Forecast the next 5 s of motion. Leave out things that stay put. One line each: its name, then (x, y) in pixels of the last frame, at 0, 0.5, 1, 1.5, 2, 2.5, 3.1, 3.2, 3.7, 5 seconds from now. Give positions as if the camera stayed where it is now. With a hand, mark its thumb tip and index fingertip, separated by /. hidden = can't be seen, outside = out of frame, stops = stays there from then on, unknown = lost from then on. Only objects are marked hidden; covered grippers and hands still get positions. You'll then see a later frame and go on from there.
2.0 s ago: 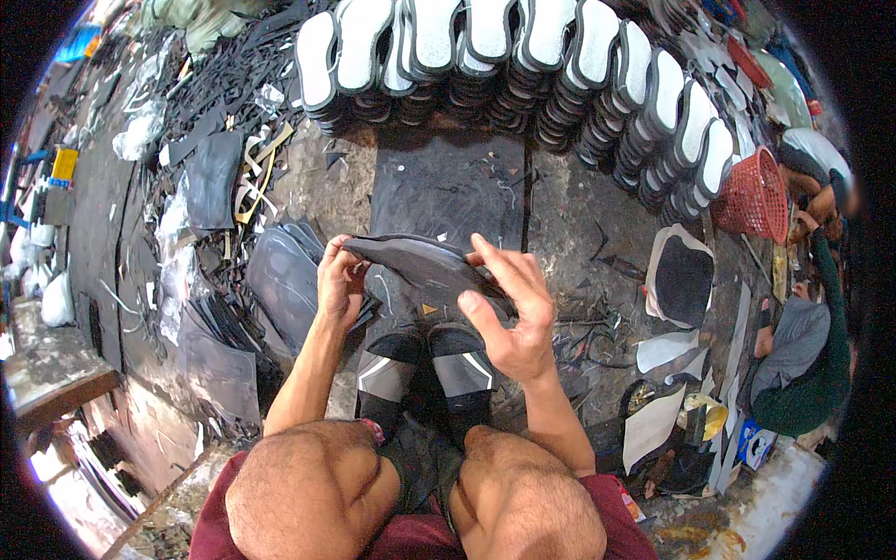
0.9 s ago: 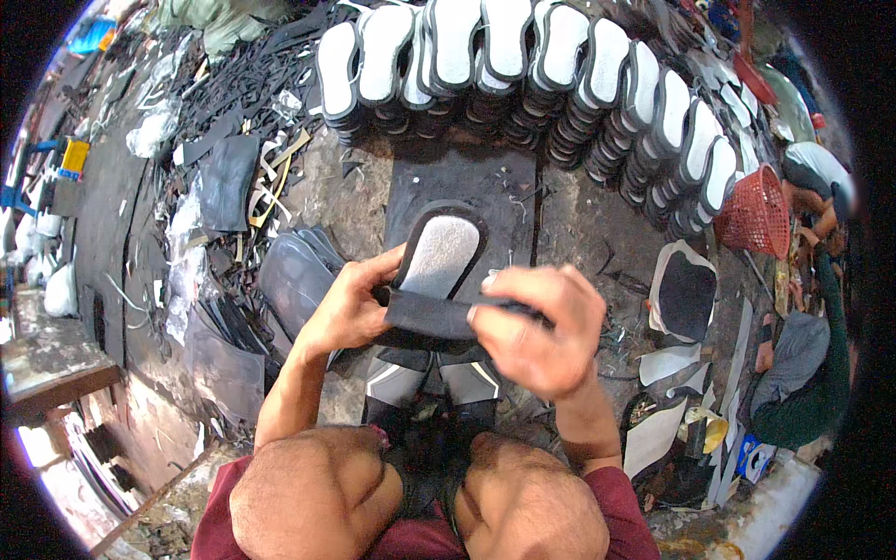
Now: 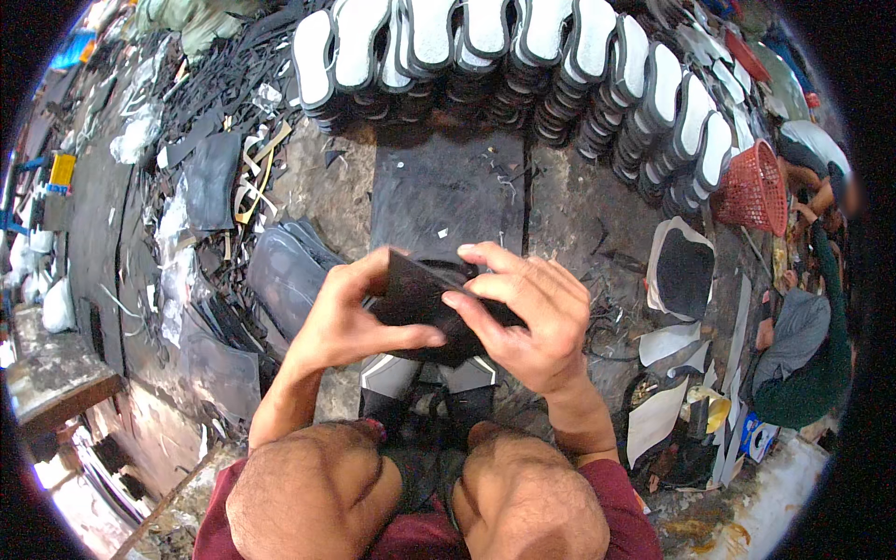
black rubber sheet with two soles attached: (437, 308) (451, 344) (434, 320) (449, 342) (449, 340) (449, 325) (435, 340) (432, 340) (242, 198) (208, 194)
left hand: (434, 328)/(430, 257) (426, 360)/(435, 316) (416, 318)/(417, 277) (423, 347)/(430, 314) (424, 356)/(438, 311) (446, 340)/(442, 314) (414, 270)/(427, 278) (410, 253)/(426, 270) (182, 236)/(188, 230) (344, 253)/(335, 233)
right hand: (461, 296)/(482, 286) (492, 344)/(469, 298) (475, 330)/(471, 287) (501, 340)/(495, 310) (498, 373)/(476, 323) (471, 333)/(483, 292) (466, 284)/(475, 297) (465, 268)/(470, 290) (539, 216)/(526, 203) (532, 230)/(553, 210)

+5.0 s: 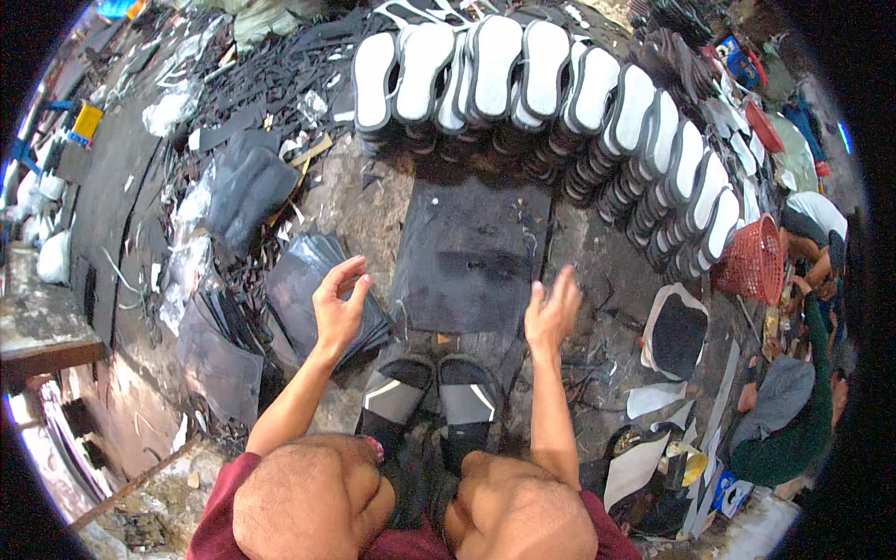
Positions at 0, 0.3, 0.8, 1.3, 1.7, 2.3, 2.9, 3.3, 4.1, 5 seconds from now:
white-topped black shoe sole: (423, 70) (423, 70) (423, 58) (413, 59) (386, 69) (383, 47) (404, 284) (457, 317) (584, 311) (584, 311)
white-topped black shoe sole: hidden hidden hidden hidden hidden hidden (374, 269) (423, 317) (493, 329) (625, 281)
left hand: (372, 276)/(366, 255) (455, 156)/(440, 97) (454, 80)/(416, 56) (415, 63)/(408, 61) (389, 67)/(401, 72) (387, 41)/(388, 49) (416, 331)/(402, 290) (411, 366)/(419, 311) (454, 342)/(486, 338) (455, 319)/(434, 282)
right hand: (549, 282)/(571, 267) (531, 161)/(542, 127) (517, 137)/(517, 88) (523, 115)/(533, 79) (433, 129)/(435, 81) (423, 122)/(439, 89) (403, 359)/(420, 304) (454, 381)/(471, 332) (491, 323)/(577, 271) (651, 337)/(673, 325)

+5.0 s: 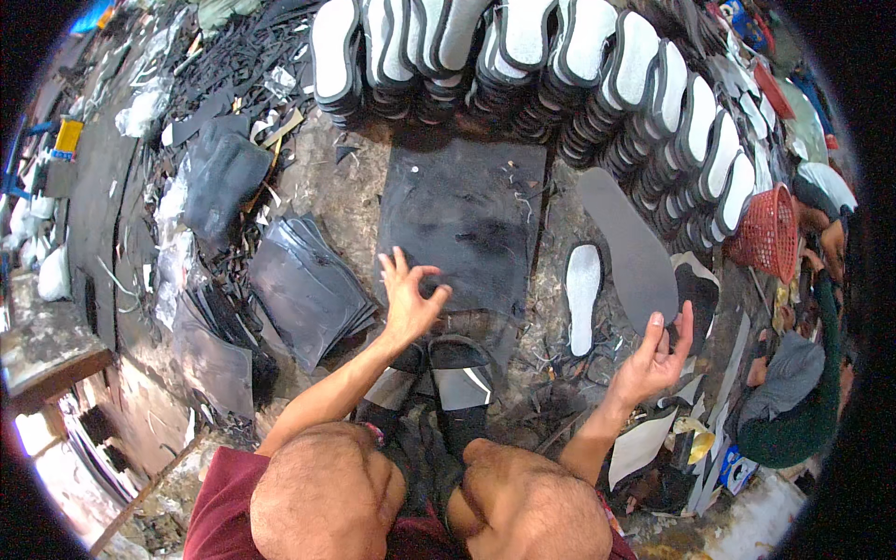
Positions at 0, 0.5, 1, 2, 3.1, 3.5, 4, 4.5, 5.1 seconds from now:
black rubber sheet: (459, 273) (483, 267) (454, 277) (456, 289) (463, 278) (526, 230) (460, 229) (519, 276) (475, 288)
white-topped black shoe sole: (582, 297) (582, 297) (582, 297) (582, 297) (582, 297) (582, 297) (582, 297) (582, 287) (581, 277)
white-topped black shoe sole: (630, 252) (628, 265) (508, 257) (462, 257) (468, 250) hidden hidden hidden (474, 294)
left hand: (446, 294)/(421, 255) (457, 302)/(448, 250) (403, 260)/(374, 239) (398, 255)/(390, 245) (434, 261)/(440, 224) (465, 342)/(457, 265) (405, 256)/(424, 250) (442, 357)/(435, 305) (440, 323)/(451, 287)
right hand: (659, 317)/(683, 304) (667, 322)/(688, 316) (566, 273)/(578, 255) (521, 257)/(535, 240) (475, 302)/(486, 289) (506, 265)/(507, 250) (489, 266)/(497, 227) (601, 223)/(592, 206) (564, 270)/(603, 249)

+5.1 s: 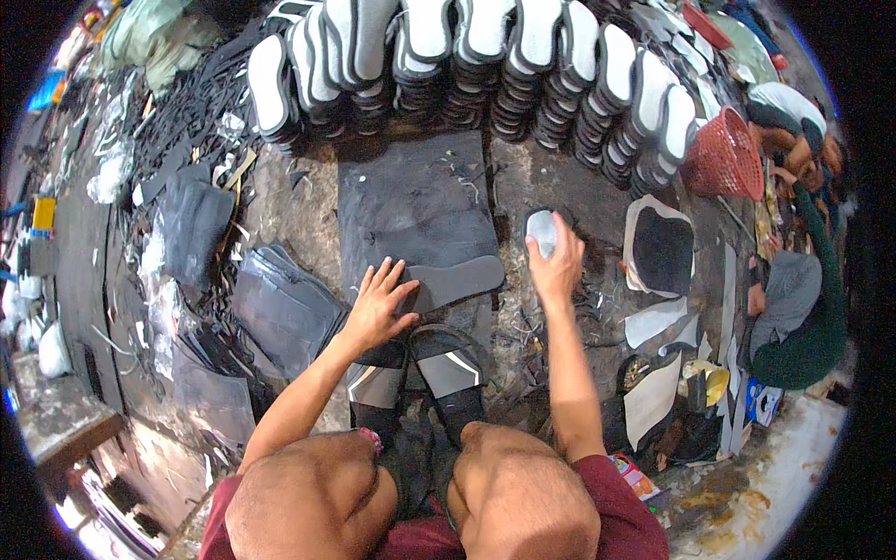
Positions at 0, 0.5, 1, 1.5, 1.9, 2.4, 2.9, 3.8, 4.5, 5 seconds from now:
black rubber sheet: (427, 266) (399, 238) (399, 238) (399, 238) (399, 238) (426, 266) (378, 296) (421, 295) (422, 287) (431, 324)
white-topped black shoe sole: (543, 245) (475, 249) (440, 249) (440, 247) (439, 248) (424, 247) (424, 243) (423, 232) hidden hidden
left hand: (418, 318)/(420, 281) (409, 274)/(407, 261) (381, 256)/(373, 244) (380, 254)/(373, 244) (381, 256)/(374, 244) (352, 240)/(359, 230) (281, 180)/(335, 188) (405, 328)/(404, 285) (411, 316)/(400, 275) (388, 264)/(406, 275)
right hand: (526, 242)/(559, 213) (518, 238)/(535, 187) (495, 238)/(504, 218) (493, 238)/(500, 219) (489, 239)/(497, 222) (468, 253)/(481, 240) (406, 263)/(418, 220) (451, 268)/(481, 254) (441, 303)/(435, 233) (445, 275)/(457, 281)

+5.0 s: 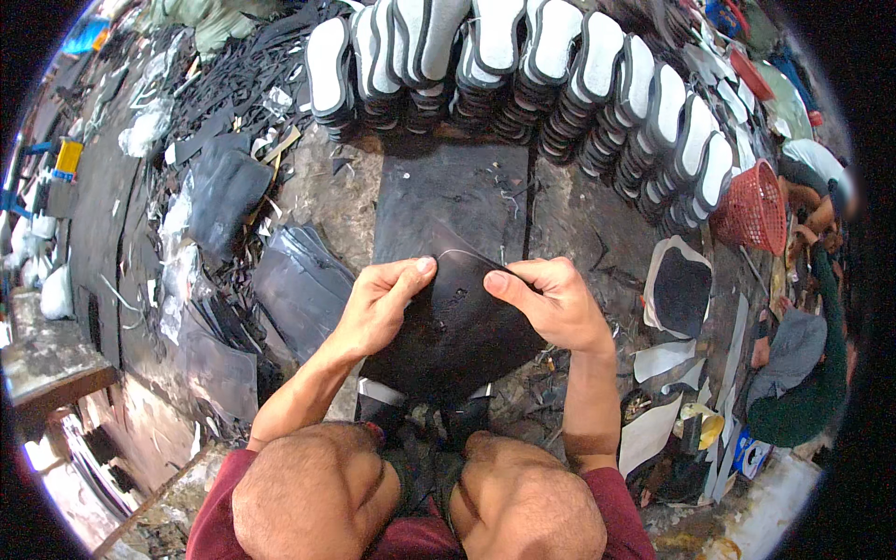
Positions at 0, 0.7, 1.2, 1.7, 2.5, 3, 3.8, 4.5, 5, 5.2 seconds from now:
black rubber sheet: (451, 329) (215, 179) stops
black rubber sheet: (298, 287) (298, 287) (298, 300) (294, 302) (441, 258) stops
white-topped black shoe sole: (438, 35) (438, 35) (438, 35) (438, 35) (438, 35) (438, 35) (433, 21) (433, 20) (436, 76) (501, 166)
white-topped black shoe sole: hidden hidden hidden hidden hidden hidden hidden hidden (410, 100) (473, 182)
bunch of white-topped black shoe soles: hidden hidden hidden hidden (382, 41) (382, 41) (390, 35) (386, 26) (385, 111) (445, 189)
left hand: (429, 265)/(442, 278) (225, 277)/(218, 274) (271, 290)/(257, 281) (299, 321)/(301, 313) (392, 88)/(372, 73) (449, 57)/(408, 38) (405, 38)/(381, 48) (396, 31)/(375, 26) (425, 133)/(375, 97) (472, 239)/(436, 171)
right hand: (484, 285)/(492, 292) (470, 282)/(470, 254) (435, 306)/(434, 280) (364, 312)/(362, 297) (498, 197)/(517, 153) (485, 67)/(492, 37) (394, 73)/(446, 18) (476, 62)/(473, 39) (415, 167)/(470, 100) (488, 258)/(532, 202)

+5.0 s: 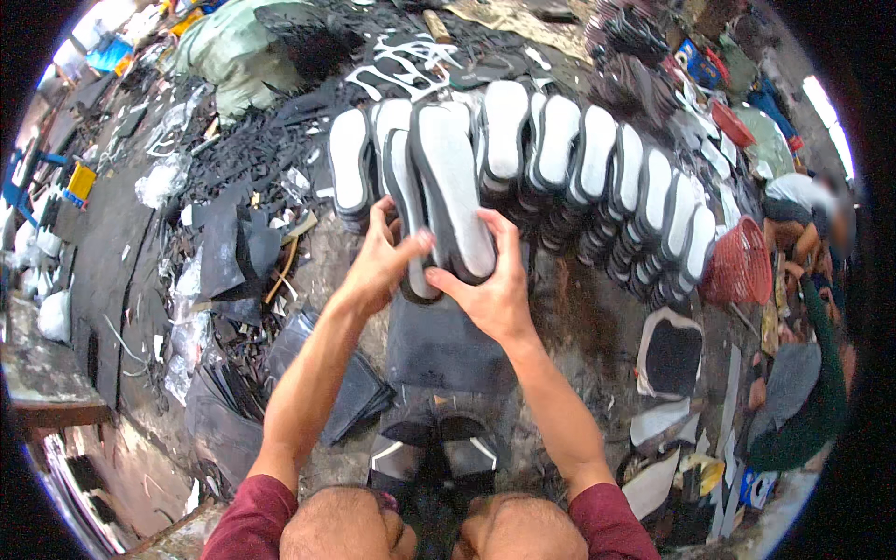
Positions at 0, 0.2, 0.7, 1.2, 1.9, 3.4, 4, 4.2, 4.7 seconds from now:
black rubber sheet: (445, 347) (445, 347) (445, 347) (445, 347) (478, 348) (460, 369) (460, 369) (460, 369) (471, 368)
white-topped black shoe sole: (455, 189) (509, 270) (601, 341) (579, 359) (605, 392) stops
white-topped black shoe sole: (427, 203) (483, 281) (583, 324) (553, 344) (557, 340) (463, 338) (462, 336) (468, 334) (480, 363)
bunch of white-topped black shoe soles: (407, 217) (459, 290) (323, 313) (325, 317) stops
left hand: (446, 244)/(397, 201) (485, 337)/(451, 273) (320, 350)/(306, 319) (325, 354)/(323, 332) (465, 381)/(462, 348) (409, 331)/(402, 322) (407, 332)/(400, 316) (424, 328)/(443, 303) (452, 387)/(457, 356)
right hand: (437, 276)/(485, 214) (498, 353)/(536, 302) (577, 394)/(610, 369) (563, 403)/(593, 379) (557, 338)/(576, 315) (516, 350)/(525, 338) (514, 349)/(526, 338) (519, 347)/(544, 328) (480, 370)/(476, 369)

